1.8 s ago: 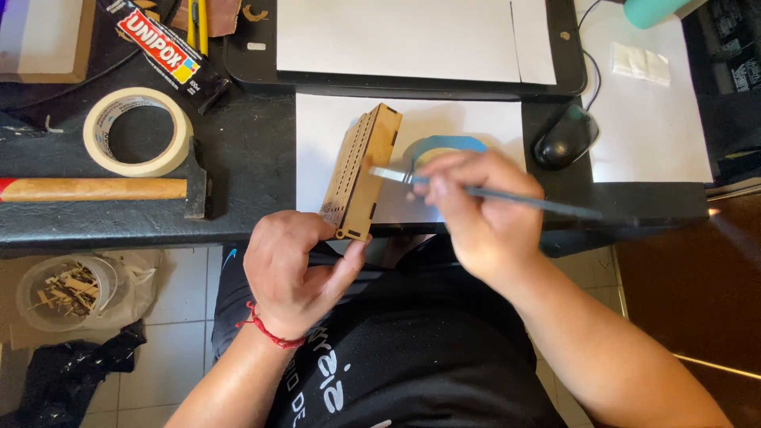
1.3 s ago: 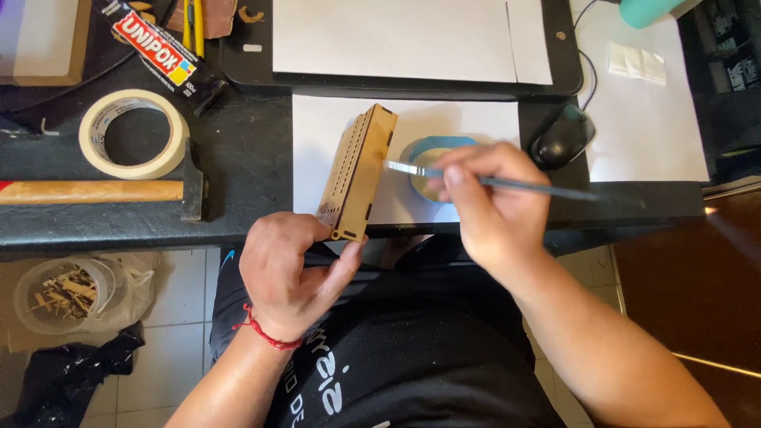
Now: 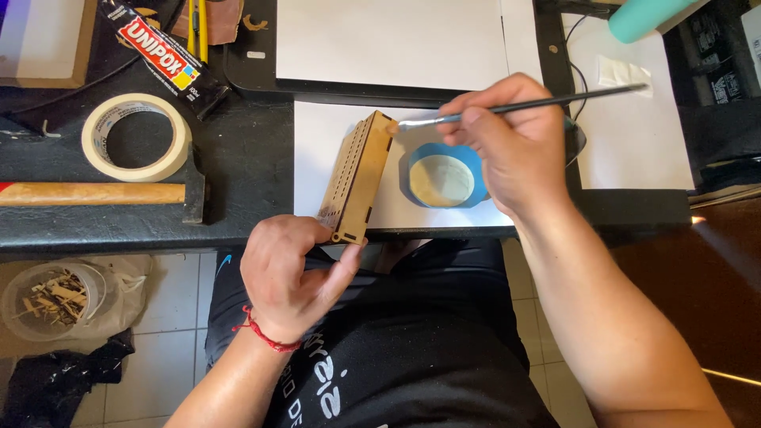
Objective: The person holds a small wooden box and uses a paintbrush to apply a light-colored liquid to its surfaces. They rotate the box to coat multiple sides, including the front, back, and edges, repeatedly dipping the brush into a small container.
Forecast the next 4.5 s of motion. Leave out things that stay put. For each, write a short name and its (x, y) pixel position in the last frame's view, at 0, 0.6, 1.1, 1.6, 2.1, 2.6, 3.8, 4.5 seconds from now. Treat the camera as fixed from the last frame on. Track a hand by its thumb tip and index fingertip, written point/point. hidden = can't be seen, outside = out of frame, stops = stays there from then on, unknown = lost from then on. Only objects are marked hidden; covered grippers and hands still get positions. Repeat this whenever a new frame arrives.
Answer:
black-handled paintbrush: (517, 107) (514, 84) (518, 63) (503, 178) (513, 230) (519, 207) (496, 236) (523, 99)
right hand: (463, 111)/(472, 107) (453, 99)/(463, 98) (460, 65)/(465, 66) (446, 159)/(457, 182) (435, 209)/(441, 231) (451, 183)/(460, 202) (428, 210)/(424, 229) (470, 97)/(479, 99)

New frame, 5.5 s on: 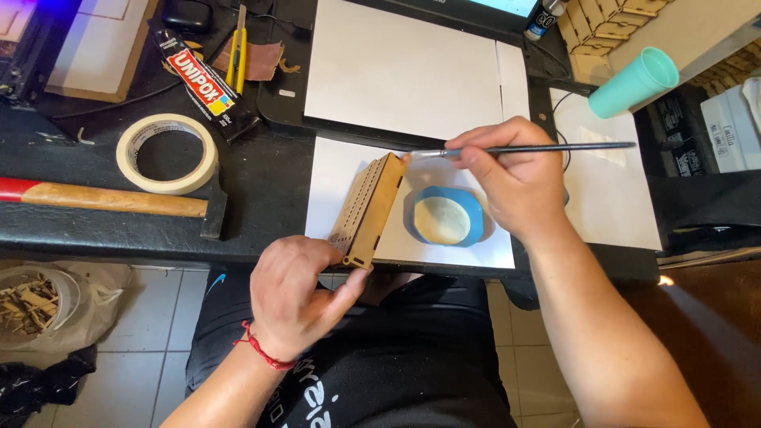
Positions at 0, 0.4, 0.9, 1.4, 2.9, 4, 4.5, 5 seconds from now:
small wooden box: (369, 210) (369, 210) (372, 210) (371, 210) (340, 184) (369, 215) (350, 208) (344, 206)
black-handled paintbrush: (517, 150) (505, 277) (509, 270) (493, 240) (534, 326) (421, 185) (407, 177) (392, 168)
left hand: (363, 268)/(337, 258) (366, 267)/(338, 256) (366, 269)/(341, 257) (365, 268)/(340, 256) (347, 198)/(322, 174) (367, 212)/(364, 178) (297, 288)/(321, 140) (311, 274)/(349, 150)
right hand: (464, 149)/(472, 149) (438, 269)/(437, 273) (438, 271)/(440, 269) (423, 237)/(426, 236) (470, 302)/(459, 302) (403, 189)/(408, 198) (393, 179)/(393, 187) (382, 169)/(380, 176)

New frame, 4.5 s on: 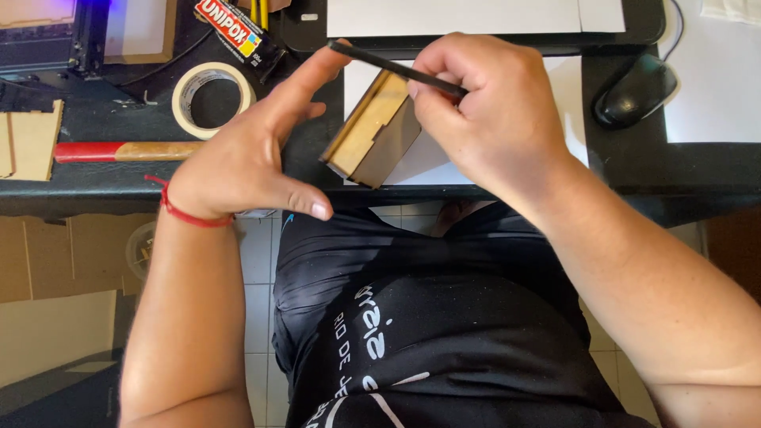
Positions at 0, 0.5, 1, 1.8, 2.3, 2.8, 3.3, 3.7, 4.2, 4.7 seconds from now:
small wooden box: (373, 128) (367, 127) (366, 119) (402, 116) (399, 123) (383, 144) (376, 149) (380, 152) (382, 158) (380, 162)
black-handled paintbrush: (434, 82) (415, 73) (696, 83) (595, 140) (635, 98) (513, 105) (476, 143) (454, 143) (456, 143) (471, 149)
left hand: (325, 213)/(334, 55) (341, 201)/(368, 62) (278, 143)/(350, 25) (297, 102)/(386, 42) (301, 105)/(382, 51) (285, 108)/(378, 56) (288, 112)/(378, 64) (299, 110)/(383, 65) (306, 112)/(387, 71) (306, 112)/(390, 73)
right hand: (418, 87)/(418, 96) (404, 76)/(401, 86) outside/(676, 53) (546, 136)/(548, 135) (651, 70)/(626, 92) (457, 98)/(453, 100) (451, 129)/(445, 134) (430, 129)/(431, 138) (404, 137)/(406, 141) (406, 153)/(411, 141)

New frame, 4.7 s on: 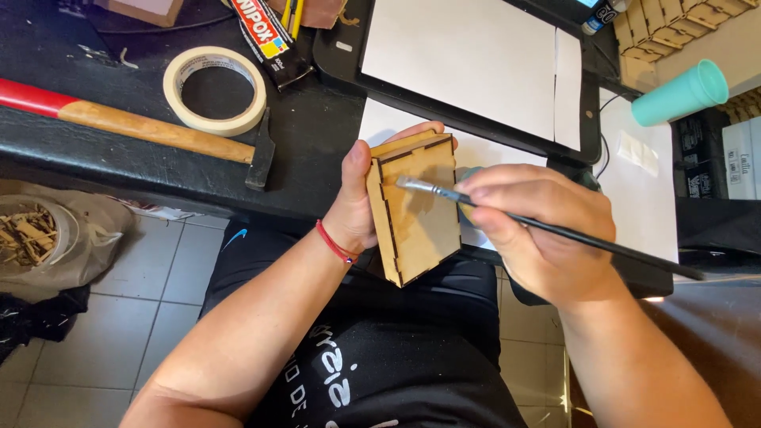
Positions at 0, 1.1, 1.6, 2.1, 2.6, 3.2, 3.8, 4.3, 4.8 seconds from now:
black-handled paintbrush: (541, 226) (553, 238) (625, 205) (562, 217) (573, 197) (562, 201) (507, 289) (550, 266) (566, 246)
left hand: (360, 142)/(439, 130) (369, 148)/(440, 132) (367, 144)/(441, 133) (367, 146)/(443, 135) (371, 143)/(445, 132) (363, 129)/(450, 132) (343, 131)/(439, 127) (368, 139)/(450, 136) (366, 139)/(447, 139)
right hand: (474, 213)/(476, 202) (475, 214)/(475, 214) (562, 193)/(568, 193) (530, 211)/(529, 209) (592, 190)/(563, 201) (539, 186)/(525, 186) (470, 261)/(483, 279) (490, 249)/(512, 245) (523, 230)/(537, 237)

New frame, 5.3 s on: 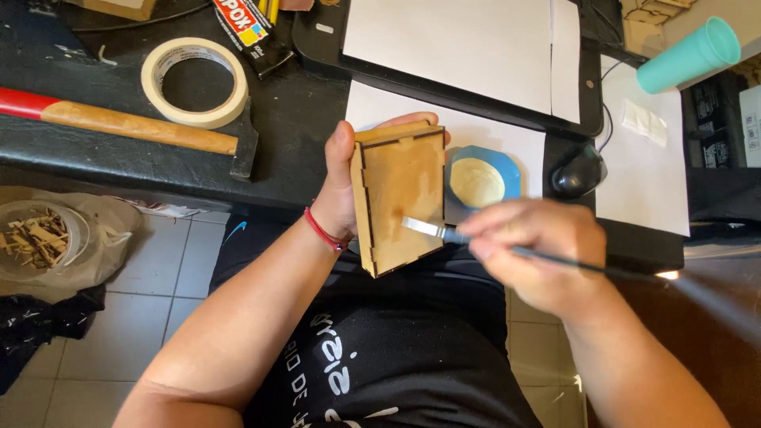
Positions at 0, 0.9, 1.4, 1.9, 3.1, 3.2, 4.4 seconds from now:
black-handled paintbrush: (526, 251) (546, 259) (533, 308) (543, 286) (565, 297) (548, 301) (592, 201)
left hand: (344, 124)/(432, 124) (353, 126)/(435, 126) (349, 122)/(431, 124) (347, 121)/(432, 124) (350, 125)/(424, 110) (346, 122)/(422, 108) (352, 114)/(441, 115)
right hand: (472, 243)/(476, 249) (478, 247)/(495, 254) (464, 294)/(482, 290) (494, 272)/(494, 273) (507, 261)/(517, 266) (486, 279)/(490, 279) (552, 190)/(554, 197)

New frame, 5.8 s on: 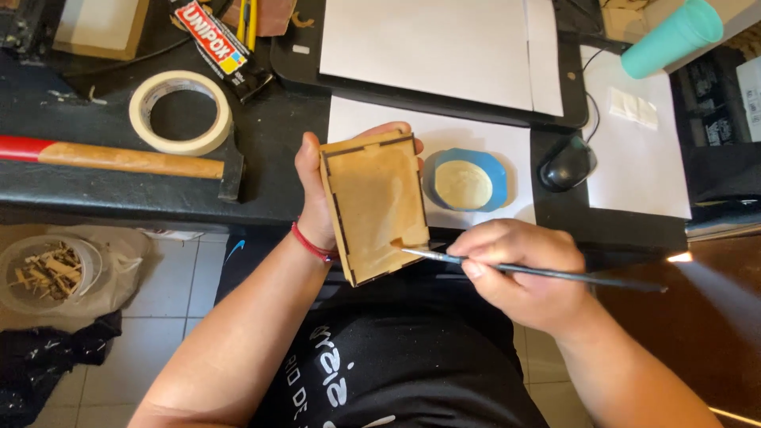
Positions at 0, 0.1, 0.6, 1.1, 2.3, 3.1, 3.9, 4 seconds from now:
black-handled paintbrush: (527, 270) (548, 244) (564, 219) (549, 226) (517, 289) (561, 197) (553, 177) (543, 186)
left hand: (310, 133)/(406, 129) (311, 134)/(407, 133) (314, 137)/(412, 137) (316, 137)/(419, 150) (321, 136)/(412, 143) (324, 134)/(419, 142) stops
right hand: (466, 262)/(471, 263) (490, 236)/(492, 235) (493, 207)/(502, 211) (481, 213)/(482, 208) (458, 247)/(456, 271) (521, 194)/(522, 193) (544, 167)/(545, 175) (514, 180)/(519, 182)

